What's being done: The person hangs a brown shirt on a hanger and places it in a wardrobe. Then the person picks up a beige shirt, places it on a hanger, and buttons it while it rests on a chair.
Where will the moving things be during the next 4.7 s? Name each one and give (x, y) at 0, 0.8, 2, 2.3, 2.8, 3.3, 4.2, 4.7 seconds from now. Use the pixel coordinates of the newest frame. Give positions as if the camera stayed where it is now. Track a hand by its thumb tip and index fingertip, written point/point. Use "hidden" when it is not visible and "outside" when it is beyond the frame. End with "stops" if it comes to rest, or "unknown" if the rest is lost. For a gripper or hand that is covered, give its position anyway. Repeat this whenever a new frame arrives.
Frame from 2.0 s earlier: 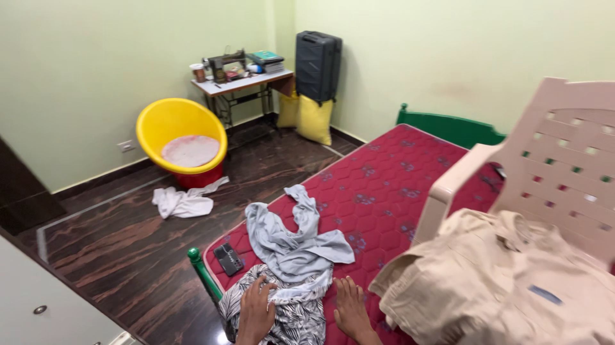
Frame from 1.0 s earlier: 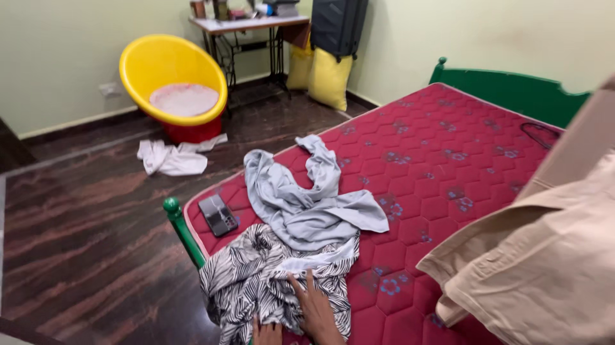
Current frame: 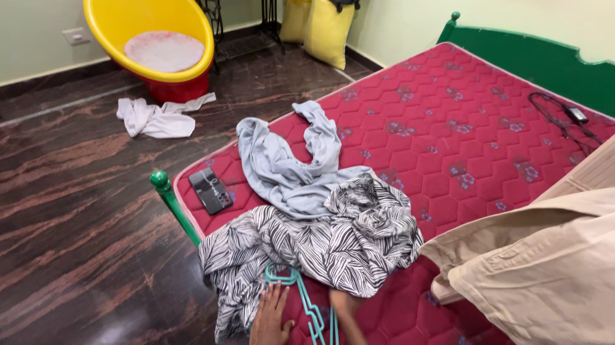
black and white leaf-print garment: (312, 244) (312, 244) (312, 244) (312, 244) (312, 244) (316, 259) (300, 272) (300, 272)
bunch of teal plastic hangers: (309, 305) (365, 321) (326, 241) (318, 233) (317, 238) stops
single teal plastic hanger: hidden hidden hidden hidden hidden hidden (323, 243) (379, 209)
left hand: (294, 324)/(286, 285) (294, 323)/(277, 279) (292, 327)/(281, 286) (292, 325)/(281, 285) (289, 326)/(282, 292) (286, 330)/(283, 294) (283, 325)/(280, 296) (284, 326)/(279, 299)
right hand: (330, 283)/(338, 280) (406, 344)/(390, 309) (359, 300)/(368, 280) (322, 294)/(341, 269) (342, 267)/(345, 262) (336, 287)/(334, 283) (322, 255)/(327, 260) (371, 229)/(363, 234)

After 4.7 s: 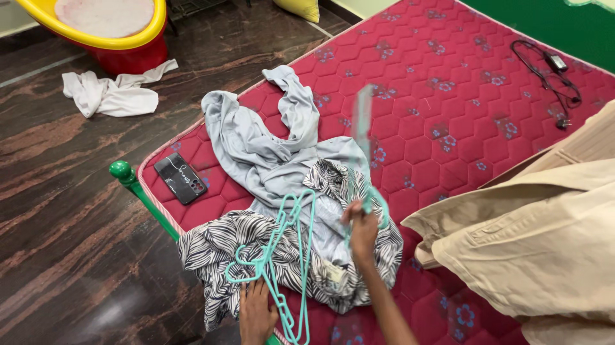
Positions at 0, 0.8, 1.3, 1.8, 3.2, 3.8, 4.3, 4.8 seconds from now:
single teal plastic hanger: (363, 182) (362, 268) (538, 291) outside (564, 156) (561, 151) (545, 166) (601, 160)
beige button-up shirt: (533, 240) (533, 240) (533, 240) (533, 240) (548, 251) (536, 243) (530, 249) (563, 242)
left hand: (273, 303)/(266, 277) (261, 285)/(255, 270) (414, 271)/(410, 259) outside (574, 140)/(573, 139) (570, 137)/(560, 140) (554, 159)/(545, 158) (600, 178)/(600, 178)
right hand: (356, 204)/(348, 209) (398, 279)/(379, 276) (589, 334)/(560, 319) outside outside outside outside outside

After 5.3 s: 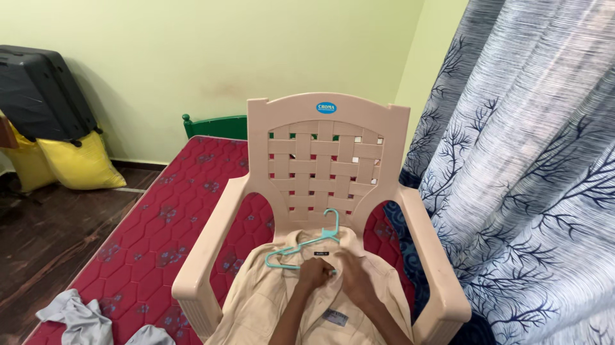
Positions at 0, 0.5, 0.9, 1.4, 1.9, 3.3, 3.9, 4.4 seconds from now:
single teal plastic hanger: (315, 249) (314, 253) (319, 250) (318, 254) (320, 246) (325, 252) stops
left hand: (329, 271)/(332, 271) (311, 280)/(299, 274) (276, 262)/(276, 257) (284, 266)/(283, 265) (313, 286)/(310, 283) (308, 244)/(303, 244) (315, 236)/(310, 241) (322, 237)/(317, 240)
right hand: (349, 268)/(342, 251) (330, 272)/(329, 274) (332, 269)/(331, 271) (329, 274)/(330, 275) (321, 272)/(321, 268) (346, 268)/(347, 263) (334, 248)/(338, 245) (335, 242)/(339, 243)

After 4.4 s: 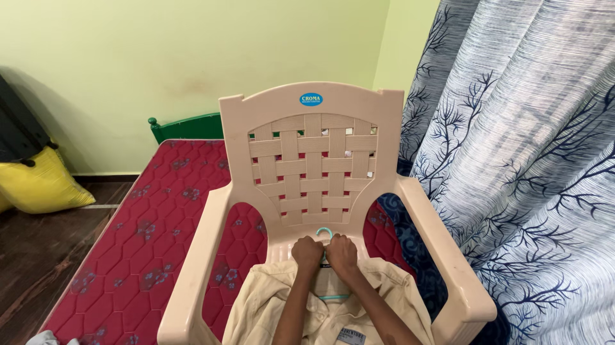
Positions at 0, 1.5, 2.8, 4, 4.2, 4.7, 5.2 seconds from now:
single teal plastic hanger: (325, 259) (325, 270) (323, 278) (309, 223) (298, 188) (305, 220) (305, 220)
beige button-up shirt: (325, 309) (320, 320) (320, 337) (316, 308) (313, 288) (313, 301) (315, 292)
left hand: (316, 243)/(311, 247) (286, 251)/(296, 259) (323, 303)/(311, 296) (317, 280)/(308, 253) (310, 257)/(298, 230) (308, 282)/(301, 264) (309, 263)/(303, 262)
right hand: (331, 248)/(335, 249) (350, 251)/(350, 264) (336, 311)/(333, 303) (314, 225)/(311, 213) (304, 193)/(301, 182) (322, 235)/(327, 221) (317, 273)/(331, 268)

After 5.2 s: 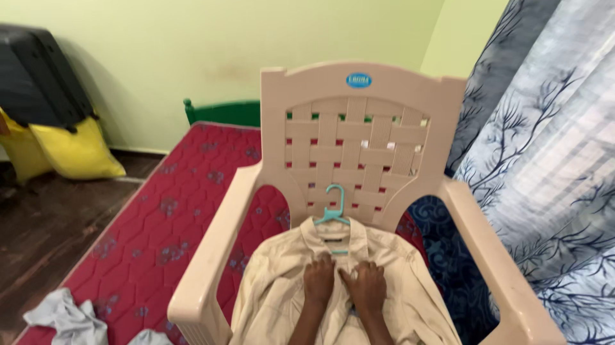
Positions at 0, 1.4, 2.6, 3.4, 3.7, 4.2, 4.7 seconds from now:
beige button-up shirt: (338, 292) (338, 302) (339, 304) (338, 310) stops
left hand: (335, 261)/(328, 258) (335, 258)/(337, 254) (344, 259)/(340, 252) (333, 250)/(335, 248) (338, 251)/(338, 250) (338, 246)/(337, 249) (330, 247)/(332, 250)
right hand: (343, 272)/(358, 269) (342, 262)/(342, 261) (339, 259)/(344, 258) (346, 260)/(342, 254) (346, 260)/(343, 252) (340, 261)/(340, 254) (338, 260)/(338, 255)

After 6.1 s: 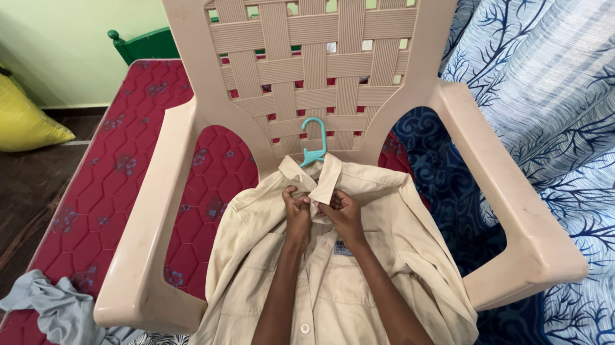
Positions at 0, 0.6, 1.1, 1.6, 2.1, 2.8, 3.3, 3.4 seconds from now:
beige button-up shirt: (329, 261) (326, 261) (325, 261) (328, 261) (325, 264) (323, 275) (322, 258) (323, 258)
left hand: (307, 200)/(299, 188) (306, 203)/(298, 185) (309, 204)/(299, 192) (319, 207)/(312, 189) (308, 202)/(298, 190) (265, 178)/(267, 176) (309, 169)/(300, 177) (309, 171)/(301, 178)
right hand: (319, 204)/(318, 195) (319, 206)/(317, 198) (319, 211)/(326, 198) (327, 210)/(329, 192) (323, 205)/(329, 190) (363, 180)/(369, 168) (339, 191)/(341, 180) (316, 203)/(319, 191)

